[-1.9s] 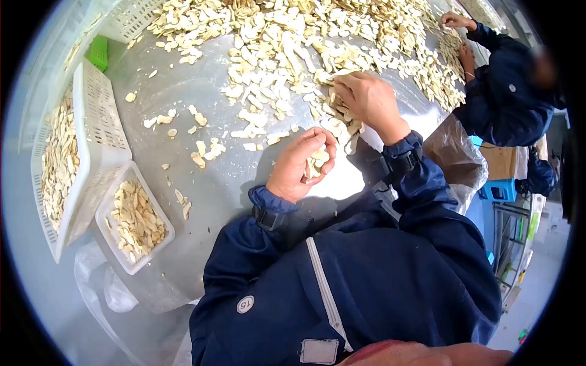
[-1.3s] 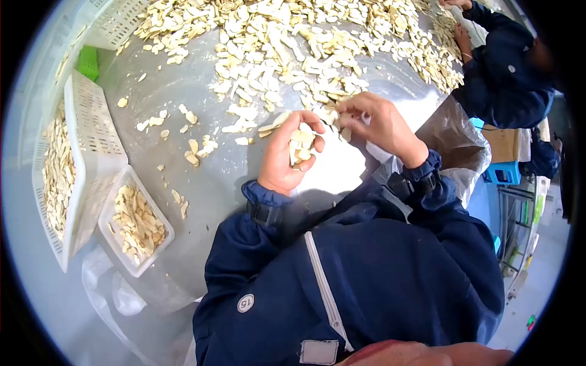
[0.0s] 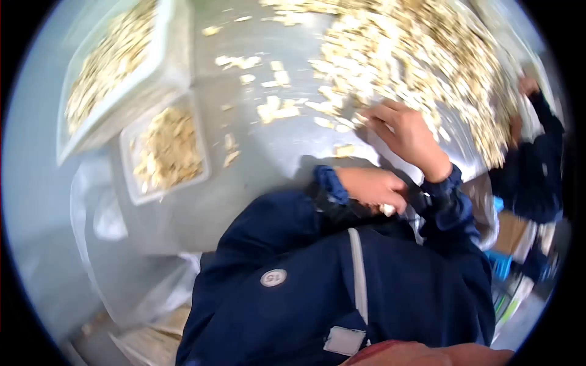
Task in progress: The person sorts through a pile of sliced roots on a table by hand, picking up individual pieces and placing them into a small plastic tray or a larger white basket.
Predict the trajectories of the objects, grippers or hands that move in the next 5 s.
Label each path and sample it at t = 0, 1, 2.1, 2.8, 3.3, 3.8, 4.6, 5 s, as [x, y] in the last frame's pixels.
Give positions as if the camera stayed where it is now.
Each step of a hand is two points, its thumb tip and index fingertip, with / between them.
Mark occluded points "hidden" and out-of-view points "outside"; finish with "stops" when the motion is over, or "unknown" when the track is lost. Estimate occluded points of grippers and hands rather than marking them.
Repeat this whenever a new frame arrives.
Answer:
handful of pale root slices: [386, 210] [383, 210] [383, 160] [381, 153] [379, 155] [391, 157] [386, 158] [384, 157]
oval root slice: hidden hidden hidden [427, 131] [433, 141] [411, 141] hidden hidden
left hand: [402, 205]/[394, 209] [399, 205]/[391, 213] [390, 129]/[401, 146] [384, 123]/[391, 141] [388, 130]/[396, 137] [399, 141]/[398, 141] stops
right hand: [374, 124]/[370, 115] [364, 123]/[362, 112] [440, 145]/[444, 135] [433, 141]/[429, 131] [436, 140]/[434, 132] [411, 147]/[406, 132] [407, 153]/[402, 138] [412, 146]/[416, 121]

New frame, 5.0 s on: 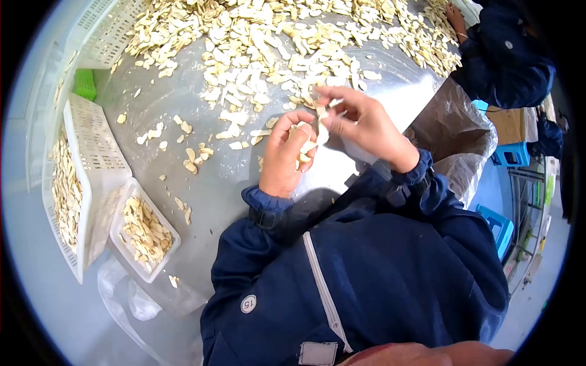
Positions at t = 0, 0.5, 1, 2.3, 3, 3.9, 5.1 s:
left hand: [305, 126]/[309, 120] [291, 118]/[309, 125] [291, 121]/[305, 117] [276, 112]/[308, 120] [291, 119]/[310, 112] [279, 116]/[300, 120] [280, 114]/[304, 121]
right hand: [326, 120]/[317, 91] [347, 78]/[341, 69] [346, 80]/[339, 71] [340, 110]/[333, 92] [346, 95]/[342, 81] [355, 58]/[348, 49] [322, 69]/[315, 62]

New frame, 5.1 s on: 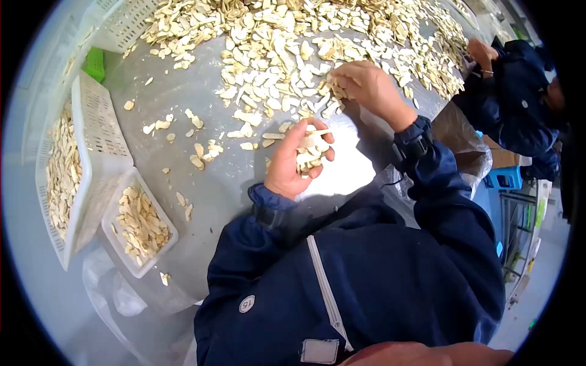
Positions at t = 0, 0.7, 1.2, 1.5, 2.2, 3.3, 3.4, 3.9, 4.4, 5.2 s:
handful of pale root slices: [311, 150] [305, 147] [301, 143] [298, 137] hidden hidden hidden hidden hidden hidden
long white root slice: hidden [318, 77] [296, 125] hidden hidden hidden hidden hidden hidden hidden
left hand: [297, 120]/[320, 128] [288, 118]/[312, 126] [280, 117]/[304, 117] [275, 116]/[304, 111] [46, 156]/[37, 142] [331, 134]/[340, 145] [331, 134]/[341, 146] [319, 124]/[343, 129] [335, 140]/[346, 142] [338, 143]/[349, 144]
right hand: [339, 81]/[334, 74] [323, 83]/[312, 63] [319, 135]/[297, 112] [344, 122]/[331, 103] [372, 112]/[366, 93] [374, 70]/[366, 57] [379, 74]/[373, 60] [358, 90]/[356, 84] [361, 104]/[356, 95] [357, 93]/[347, 87]

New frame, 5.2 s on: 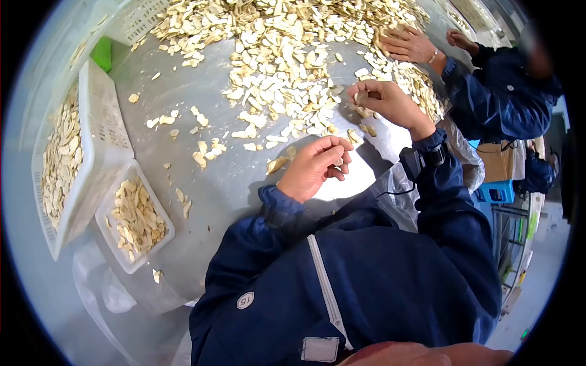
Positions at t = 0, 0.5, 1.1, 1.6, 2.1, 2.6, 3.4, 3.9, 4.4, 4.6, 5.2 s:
broad root slice: [361, 97] [205, 166] hidden hidden hidden hidden hidden hidden hidden hidden hidden
left hand: [339, 148]/[349, 149] [345, 171]/[357, 158] [339, 148]/[348, 149] [336, 145]/[346, 147] [335, 144]/[345, 147] [335, 143]/[344, 147] [335, 144]/[344, 148] [335, 145]/[344, 148] [354, 169]/[360, 178] [342, 150]/[350, 157] [335, 142]/[344, 147]
right hand: [359, 102]/[350, 96] [214, 167]/[187, 150] [375, 67]/[370, 61] [370, 81]/[362, 66] [372, 122]/[364, 109] [410, 98]/[407, 90] [432, 133]/[433, 124] [422, 105]/[424, 101] [325, 148]/[309, 128] [348, 112]/[339, 99] [373, 65]/[366, 59]

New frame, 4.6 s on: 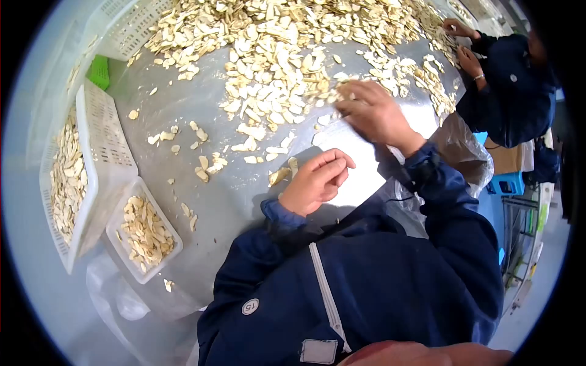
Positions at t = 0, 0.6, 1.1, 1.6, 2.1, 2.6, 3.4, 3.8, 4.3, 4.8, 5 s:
small bunch of pale root slices: hidden hidden hidden hidden [318, 164] [328, 164] [324, 166] [320, 166] [321, 167] [323, 169] [335, 161]
left hand: [342, 161]/[351, 167] [335, 153]/[345, 158] [336, 154]/[346, 157] [302, 131]/[332, 136] [322, 144]/[333, 149] [329, 147]/[338, 151] [330, 150]/[336, 154] [322, 144]/[332, 154] [328, 155]/[334, 160] [314, 135]/[340, 146] [330, 144]/[338, 157]
right hand: [348, 118]/[339, 106] [373, 65]/[366, 58] [363, 68]/[367, 63] [339, 98]/[336, 90] [264, 83]/[260, 64] [334, 76]/[319, 69] [287, 106]/[283, 102] [280, 106]/[276, 101] [278, 121]/[277, 113] [352, 142]/[343, 134] [360, 141]/[352, 129]

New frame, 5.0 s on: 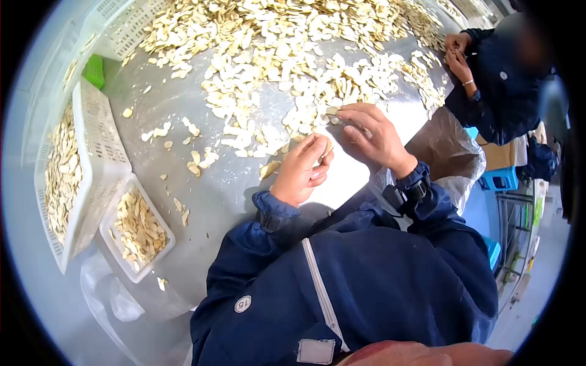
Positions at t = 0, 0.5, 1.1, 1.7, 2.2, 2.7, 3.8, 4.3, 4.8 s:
small bunch of pale root slices: [324, 152] [321, 160] [319, 166] [317, 173] [316, 173] [318, 172] [318, 171] [324, 182] [325, 179]
left hand: [318, 135]/[327, 147] [320, 137]/[329, 154] [338, 178]/[344, 183] [327, 164]/[330, 154] [327, 164]/[329, 158] [327, 161]/[331, 158] [326, 159]/[331, 154] [337, 167]/[342, 167] [335, 164]/[341, 165]
right hand: [349, 132]/[340, 120] [340, 109]/[337, 97] [305, 143]/[291, 131] [360, 86]/[358, 73] [390, 87]/[383, 72] [389, 87]/[381, 73] [388, 108]/[383, 98] [339, 122]/[336, 108] [408, 92]/[406, 79]

